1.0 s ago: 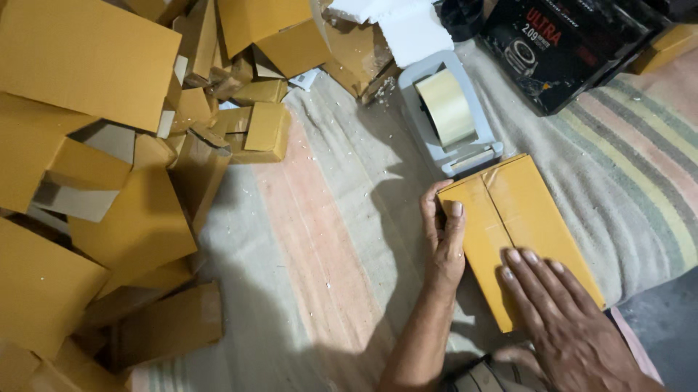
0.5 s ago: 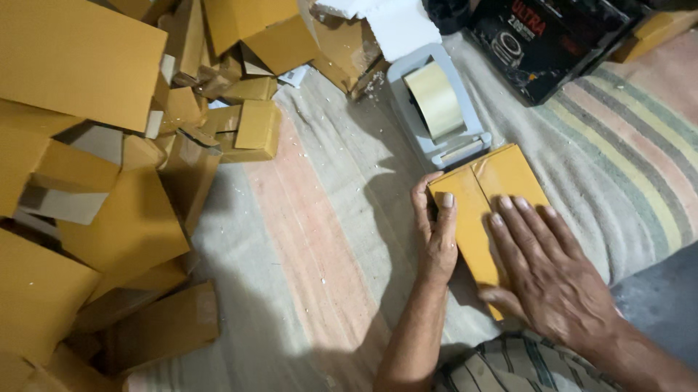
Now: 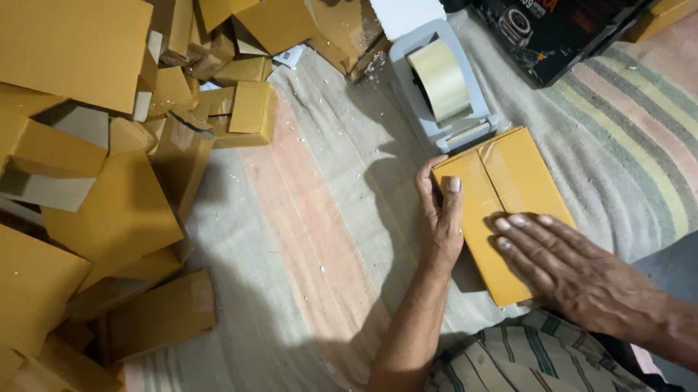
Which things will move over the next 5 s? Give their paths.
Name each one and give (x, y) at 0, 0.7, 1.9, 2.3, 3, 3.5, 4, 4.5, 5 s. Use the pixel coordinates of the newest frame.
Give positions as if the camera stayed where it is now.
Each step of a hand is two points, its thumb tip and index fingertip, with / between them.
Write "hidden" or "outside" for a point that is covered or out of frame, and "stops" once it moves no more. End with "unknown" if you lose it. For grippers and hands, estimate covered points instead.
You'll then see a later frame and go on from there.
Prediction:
taped yellow cardboard box: (508, 215) (522, 221) (522, 260) (534, 255) (544, 268) (537, 269) (551, 274) (583, 257) (627, 301)
left hand: (452, 181)/(446, 160) (452, 181)/(446, 161) (475, 181)/(466, 183) (472, 164)/(469, 173) (478, 154)/(489, 163) (483, 141)/(488, 155) (500, 164)/(504, 171) (594, 228)/(577, 206) (625, 289)/(595, 291)
right hand: (527, 296)/(499, 237) (502, 175)/(530, 131) (492, 182)/(499, 176) (490, 180)/(494, 177) (506, 187)/(511, 182) (502, 190)/(500, 180) (510, 228)/(516, 190) (560, 304)/(584, 179) (581, 341)/(645, 244)

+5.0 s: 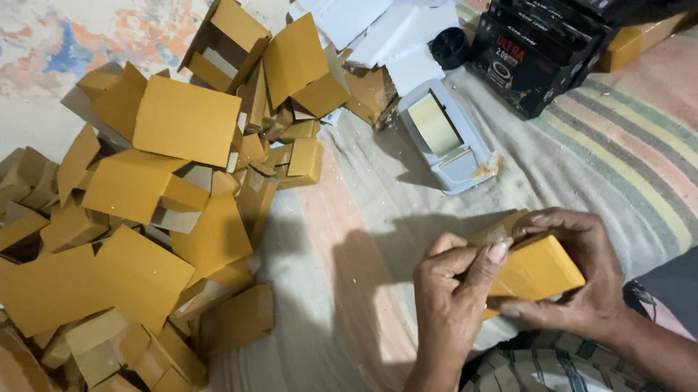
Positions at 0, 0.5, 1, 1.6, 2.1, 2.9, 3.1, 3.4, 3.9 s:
taped yellow cardboard box: (526, 264) (533, 285) (515, 274) (509, 272) (512, 271) (406, 268) (405, 266) (394, 272) (397, 266)
left hand: (504, 248)/(501, 257) (501, 293)/(493, 256) (604, 377)/(529, 295) (538, 343)/(484, 279) (522, 321)/(478, 255) (353, 294)/(360, 287) (357, 300)/(369, 292) (349, 294)/(364, 289) (335, 299)/(338, 279)
right hand: (507, 301)/(543, 224) (546, 340)/(589, 283) (577, 332)/(572, 277) (584, 312)/(531, 268) (530, 288)/(511, 246) (373, 301)/(371, 247) (349, 309)/(327, 261) (397, 247)/(394, 206) (337, 297)/(323, 255)

